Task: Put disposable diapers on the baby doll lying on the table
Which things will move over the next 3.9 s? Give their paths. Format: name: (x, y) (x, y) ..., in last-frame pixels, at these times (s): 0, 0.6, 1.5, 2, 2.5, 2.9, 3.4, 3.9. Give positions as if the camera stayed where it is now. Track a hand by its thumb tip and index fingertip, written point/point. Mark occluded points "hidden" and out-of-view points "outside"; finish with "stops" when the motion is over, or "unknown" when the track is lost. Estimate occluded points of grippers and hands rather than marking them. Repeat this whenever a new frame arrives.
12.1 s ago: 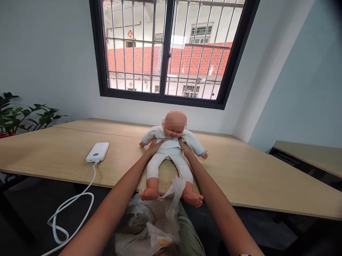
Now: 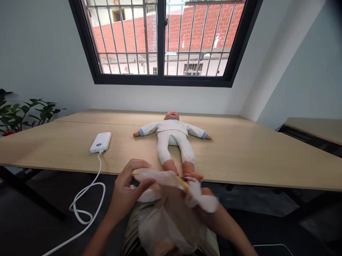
white disposable diaper: (174, 210) (217, 191) (238, 193) (174, 164) (172, 159) (170, 156) (170, 156) (165, 158)
left hand: (151, 175)/(149, 169) (166, 170)/(176, 176) (170, 133)/(169, 147) (181, 92)/(191, 98) (170, 150)/(186, 161) (156, 165)/(169, 178) (176, 173)/(172, 163) (148, 159)/(150, 161)

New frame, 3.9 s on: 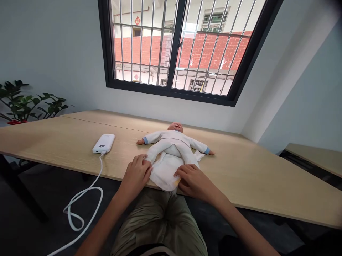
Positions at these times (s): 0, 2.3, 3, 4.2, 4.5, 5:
white disposable diaper: (168, 169) (183, 147) (178, 145) (178, 148) (179, 145) (179, 145)
left hand: (150, 167)/(151, 170) (184, 139)/(183, 134) (179, 132)/(179, 130) (185, 144)/(186, 135) (182, 133)/(182, 130) (180, 134)/(179, 131)
right hand: (182, 181)/(176, 178) (192, 144)/(194, 146) (187, 144)/(186, 143) (201, 134)/(202, 135) (198, 132)/(197, 133) (191, 136)/(191, 136)

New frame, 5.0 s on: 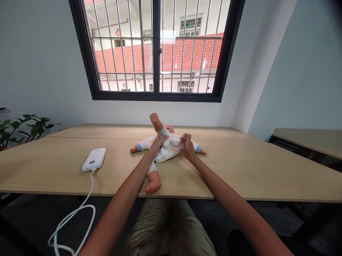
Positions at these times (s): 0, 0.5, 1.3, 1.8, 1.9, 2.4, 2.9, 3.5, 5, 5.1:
white disposable diaper: (170, 148) (165, 152) (170, 154) stops
left hand: (171, 137)/(169, 134) (177, 152)/(180, 147) (174, 147)/(177, 146) (175, 152)/(178, 151) (175, 152)/(178, 151) (175, 151)/(177, 151) (169, 145)/(171, 145) (171, 141)/(170, 144) (172, 142)/(171, 145) unknown
right hand: (182, 137)/(182, 137) (182, 136)/(182, 137) (179, 138)/(181, 139) (173, 144)/(173, 145) (173, 144)/(173, 144) (171, 145)/(173, 143) (173, 143)/(172, 141) (171, 142)/(175, 141) (171, 142)/(180, 142) (171, 142)/(180, 142)

